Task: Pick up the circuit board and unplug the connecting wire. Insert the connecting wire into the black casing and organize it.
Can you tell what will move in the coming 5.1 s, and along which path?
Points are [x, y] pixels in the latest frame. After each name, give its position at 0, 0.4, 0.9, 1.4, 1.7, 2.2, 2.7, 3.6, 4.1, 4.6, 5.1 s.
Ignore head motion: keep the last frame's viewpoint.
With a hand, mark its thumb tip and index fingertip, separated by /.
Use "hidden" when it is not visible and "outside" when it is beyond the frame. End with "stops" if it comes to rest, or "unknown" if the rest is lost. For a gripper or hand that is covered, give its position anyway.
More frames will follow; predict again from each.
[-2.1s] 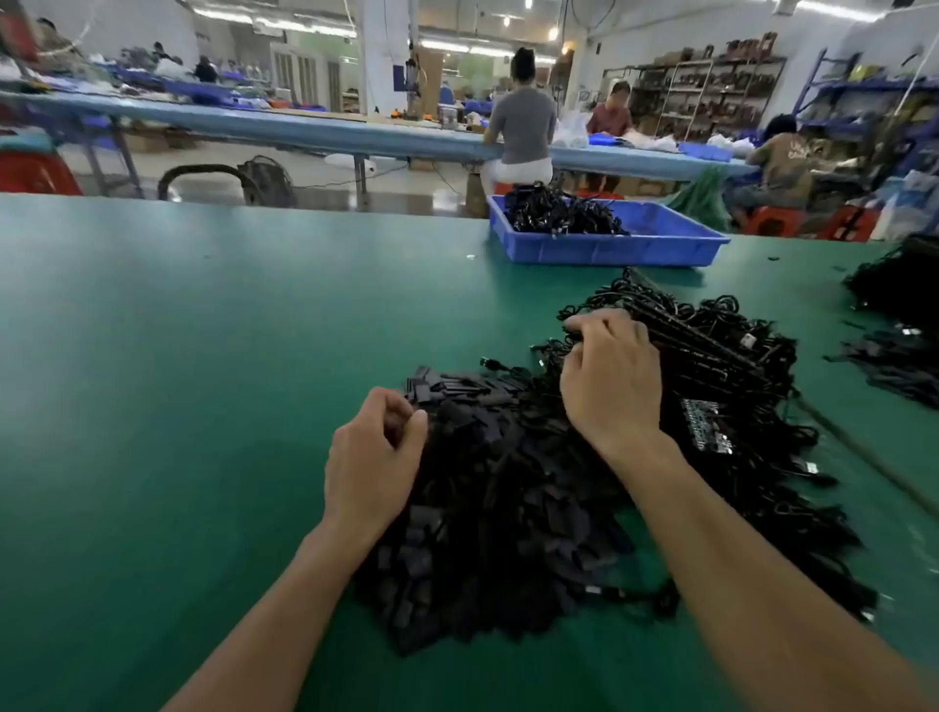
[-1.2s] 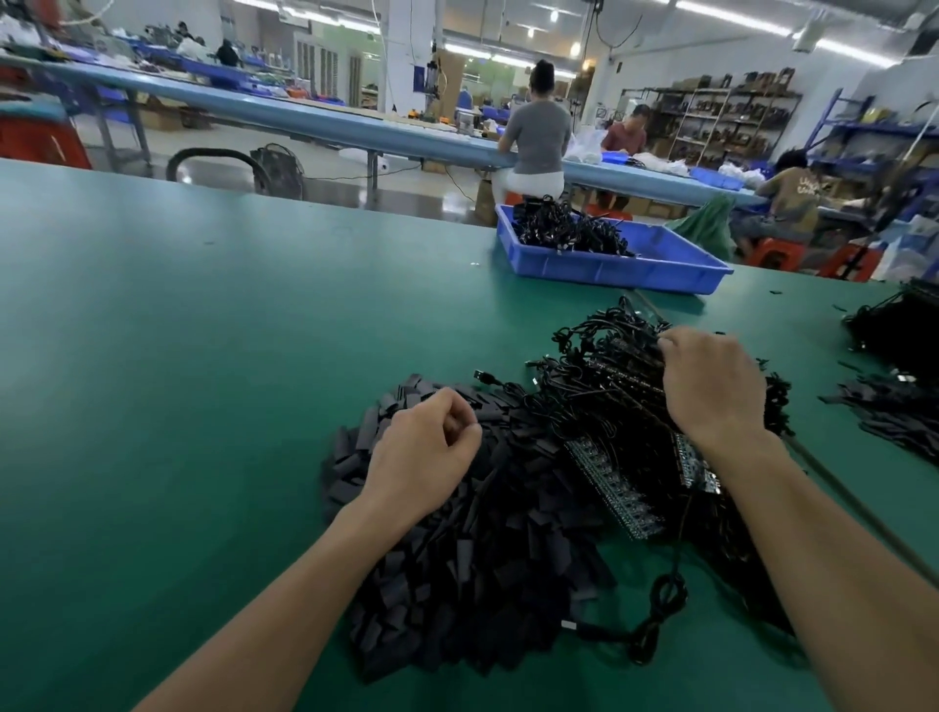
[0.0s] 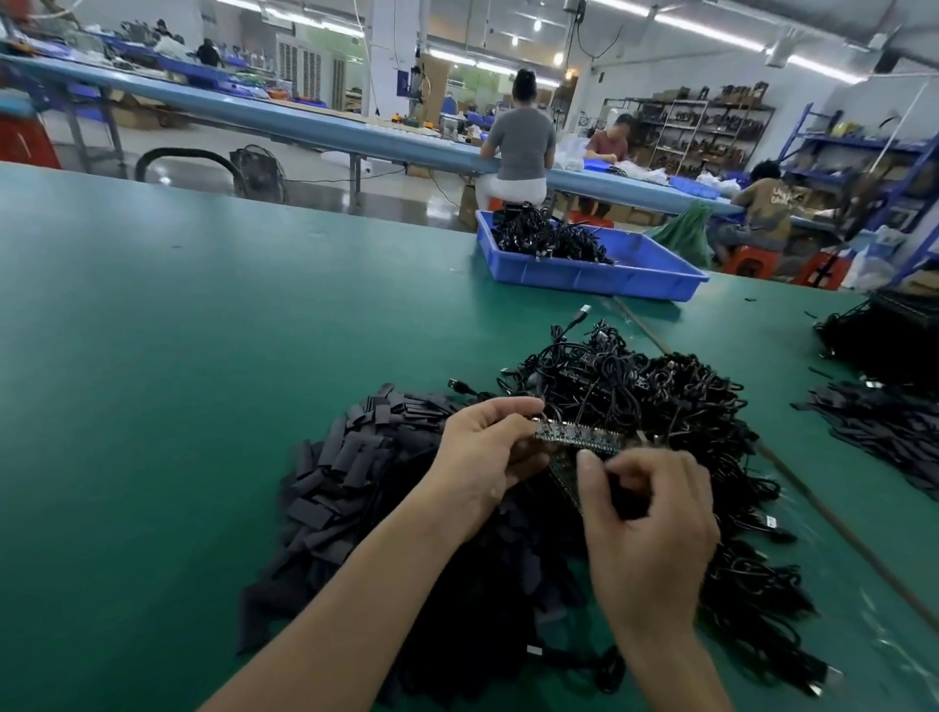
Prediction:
green circuit board strip with attached cables: [587, 437] [629, 349] [537, 279] [490, 334] [456, 341] [438, 358] [474, 349] [599, 378] stops
bundled black USB cable: hidden hidden hidden hidden hidden hidden [393, 391] [238, 504] [242, 524] stops
flat black sleeve casing: hidden hidden hidden hidden hidden hidden hidden hidden [421, 430] [428, 443] [427, 450]
left hand: [534, 427]/[548, 411] [568, 402]/[559, 381] [441, 287]/[434, 272] [458, 342]/[452, 334] [447, 355]/[432, 355] [429, 365]/[421, 371] [407, 319]/[407, 336] [380, 411]/[376, 419] [377, 438]/[375, 433] [381, 450]/[386, 446] [384, 456]/[387, 448]
right hand: [585, 451]/[591, 471] [624, 334]/[623, 357] [547, 292]/[532, 264] [499, 344]/[471, 330] [446, 339]/[453, 342] [428, 367]/[422, 375] [464, 334]/[461, 333] [425, 418]/[432, 399] [427, 435]/[425, 429] [438, 449]/[433, 433] [428, 454]/[429, 435]

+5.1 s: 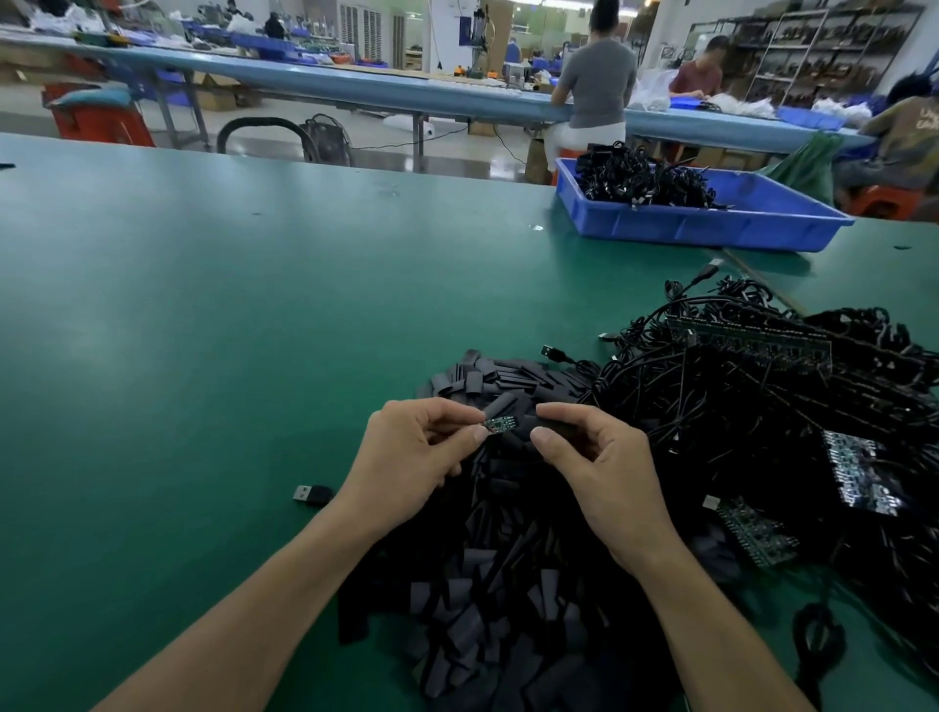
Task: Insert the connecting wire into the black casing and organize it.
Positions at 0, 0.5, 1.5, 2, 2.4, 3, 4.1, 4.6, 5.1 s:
flat black sleeve casing: [530, 426] [527, 421] [525, 418] [515, 439] [513, 436] [510, 437] [507, 442] [510, 446] [503, 443]
left hand: [480, 431]/[484, 422] [480, 427]/[483, 422] [484, 436]/[492, 433] [491, 451]/[497, 444] [500, 441]/[480, 459] [492, 454]/[490, 467] [497, 459]/[490, 476] stops
right hand: [531, 430]/[533, 409] [531, 432]/[533, 411] [529, 444]/[530, 420] [518, 467]/[512, 446] [525, 461]/[518, 439] [524, 462]/[515, 442] [518, 472]/[512, 441] [512, 478]/[508, 444] [510, 468]/[508, 439]

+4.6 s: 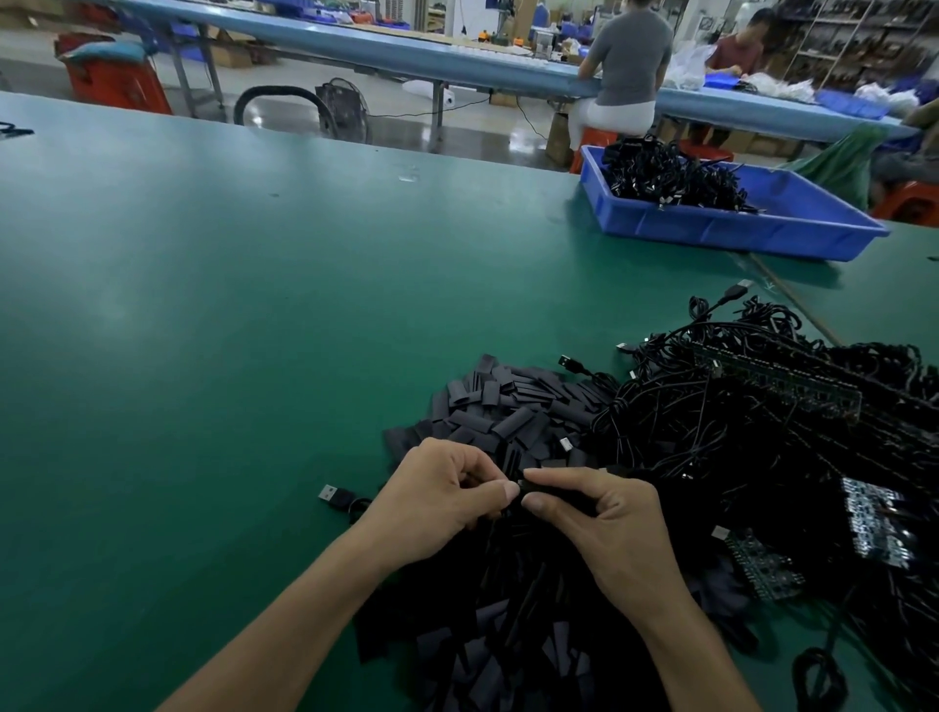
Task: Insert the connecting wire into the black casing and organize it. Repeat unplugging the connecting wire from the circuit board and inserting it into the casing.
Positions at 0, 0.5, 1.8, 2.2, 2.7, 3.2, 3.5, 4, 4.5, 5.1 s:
green circuit board strip with attached cables: [782, 382] [782, 382] [782, 382] [782, 382] [740, 374] [697, 366] [689, 298] [542, 390] [537, 403] [514, 418]
bundled black USB cable: [358, 508] [355, 510] [373, 496] [428, 381] [378, 320] [368, 348] stops
flat black sleeve casing: [533, 487] [528, 487] [539, 451] [500, 321] [368, 290] stops
left hand: [515, 483]/[507, 504] [517, 484]/[511, 504] [524, 473]/[524, 460] [454, 379]/[430, 408] [391, 357]/[368, 315] [479, 372]/[491, 368] [519, 382]/[524, 378] [556, 426]/[540, 400] [541, 432]/[531, 404] [514, 434]/[506, 428]
right hand: [527, 503]/[525, 468] [526, 494]/[525, 464] [558, 456]/[570, 441] [563, 418]/[578, 390] [718, 357]/[704, 325] [659, 366]/[673, 360] [685, 288]/[685, 286] [543, 397]/[546, 386] [541, 414]/[542, 399] [506, 431]/[516, 435]

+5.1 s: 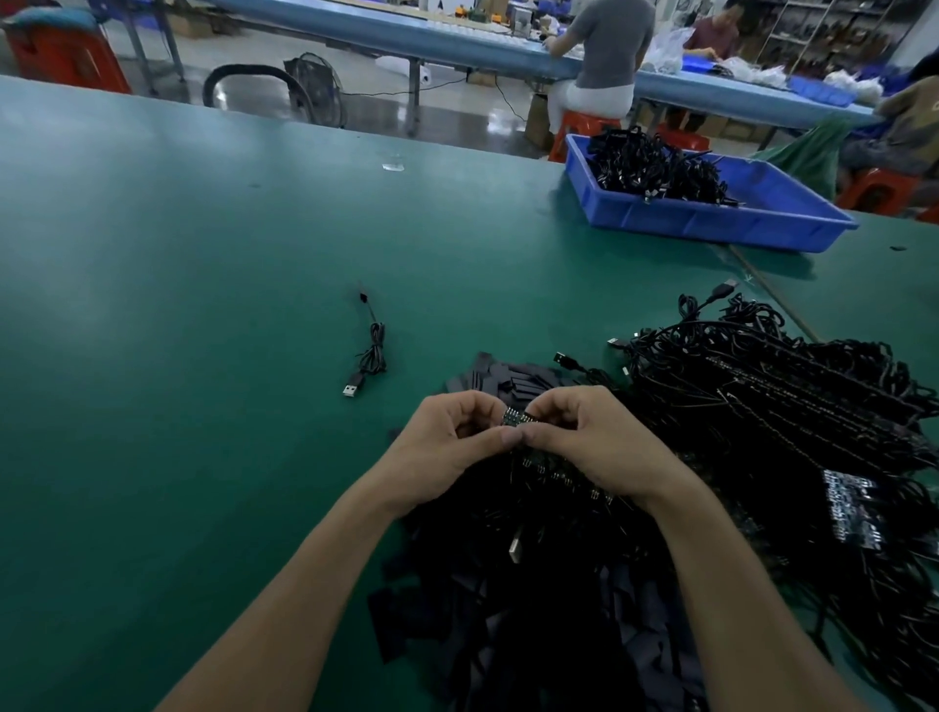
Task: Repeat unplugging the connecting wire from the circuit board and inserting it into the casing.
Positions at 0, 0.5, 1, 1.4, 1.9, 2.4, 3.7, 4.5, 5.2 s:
green circuit board strip with attached cables: [531, 429] [532, 444] [744, 282] [802, 456] stops
bundled black USB cable: hidden [503, 460] [399, 391] [416, 410] [381, 428] [379, 432] stops
flat black sleeve casing: hidden hidden hidden hidden [511, 429] [531, 412] [508, 433] [506, 429] [509, 436]
left hand: [521, 437]/[511, 429] [512, 429]/[508, 441] [358, 279]/[378, 301] [438, 333]/[457, 308] [480, 407]/[499, 396] [478, 419]/[497, 408] [481, 428]/[500, 422] [481, 424]/[482, 438] [487, 434]/[487, 448]
right hand: [511, 432]/[521, 435] [511, 443]/[515, 445] [736, 283]/[747, 276] [660, 338]/[642, 303] [506, 440]/[495, 423] [534, 418]/[540, 398] [499, 448]/[505, 420] stops

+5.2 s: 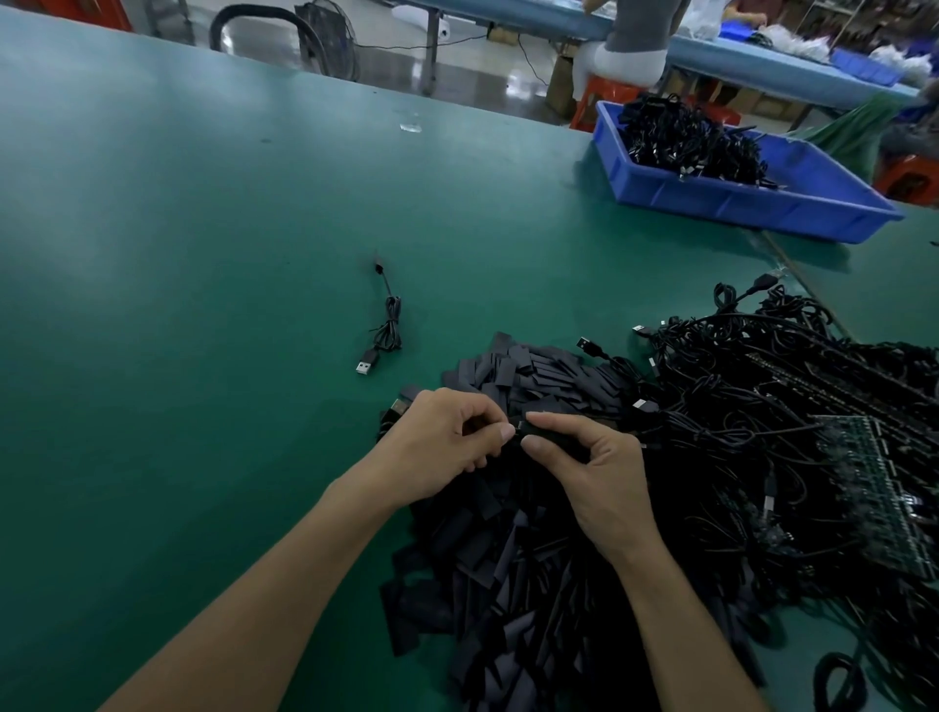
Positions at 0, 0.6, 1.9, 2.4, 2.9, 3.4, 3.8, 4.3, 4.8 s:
green circuit board strip with attached cables: [869, 487] [869, 487] [869, 487] [869, 487] [869, 487] [818, 389] [640, 360] [693, 370] [697, 373]
bundled black USB cable: [393, 418] [388, 421] [460, 361] [386, 295] [379, 302] [415, 325] stops
bundled black USB cable: hidden hidden hidden hidden hidden hidden [547, 372] [537, 350] [574, 399]
flat black sleeve casing: [538, 433] [532, 407] [578, 338] [364, 258] [349, 264] [402, 264] stops
left hand: [508, 425]/[508, 440] [507, 412]/[503, 435] [482, 358]/[468, 364] [400, 325]/[372, 285] [405, 344]/[395, 298] [501, 330]/[494, 290] [567, 366]/[562, 361] [554, 341]/[554, 352] [615, 358]/[609, 360]
right hand: [521, 441]/[527, 414] [532, 428]/[550, 387] [584, 345]/[603, 343] [646, 383]/[618, 368] [699, 435]/[666, 384] [616, 339]/[581, 333] [586, 357]/[569, 342] [640, 358]/[643, 340] [629, 378]/[629, 366]

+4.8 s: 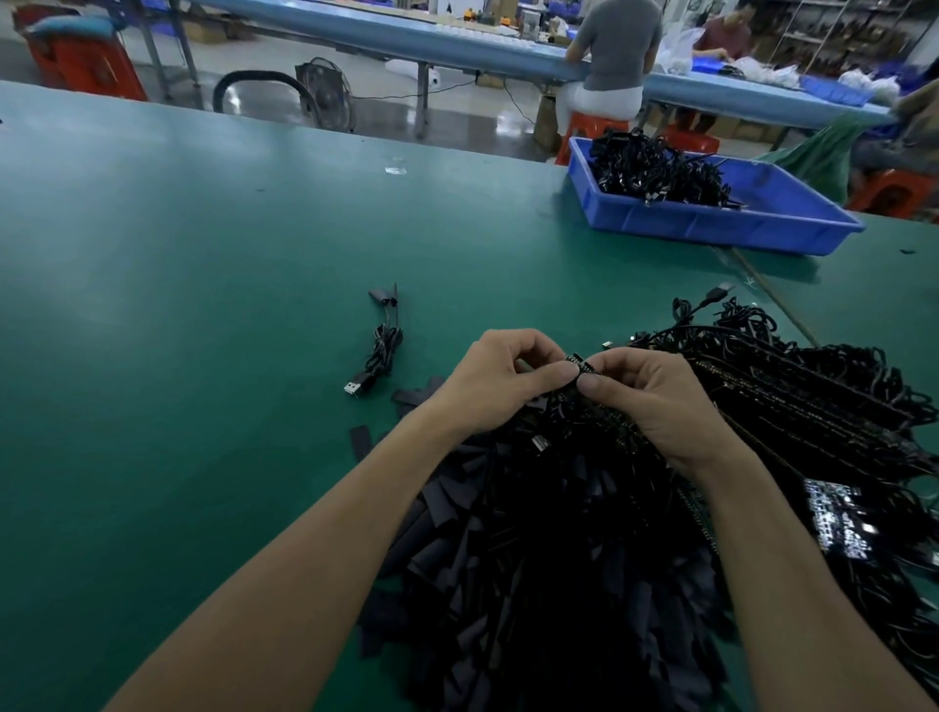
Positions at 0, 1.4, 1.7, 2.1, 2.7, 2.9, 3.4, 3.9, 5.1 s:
green circuit board strip with attached cables: [596, 373] hidden [605, 468] stops
bundled black USB cable: [534, 411] [402, 429] [428, 479] [417, 493] [413, 503] [409, 508] [408, 507] [394, 500] [381, 504]
flat black sleeve casing: hidden hidden hidden [488, 405] [494, 414] [495, 416] [492, 420] [491, 424] [492, 429]
left hand: [570, 371]/[563, 373] [420, 354]/[449, 355] [444, 384]/[445, 382] [446, 408]/[454, 397] [450, 423]/[456, 414] [453, 425]/[457, 417] [450, 422]/[455, 415] [445, 414]/[451, 411] [454, 426]/[459, 420]
right hand: [580, 388]/[581, 378] [547, 374]/[517, 355] [474, 434]/[474, 420] [480, 417]/[475, 393] [483, 422]/[485, 402] [484, 422]/[485, 406] [475, 427]/[481, 404] [471, 432]/[476, 406] [469, 438]/[476, 418]

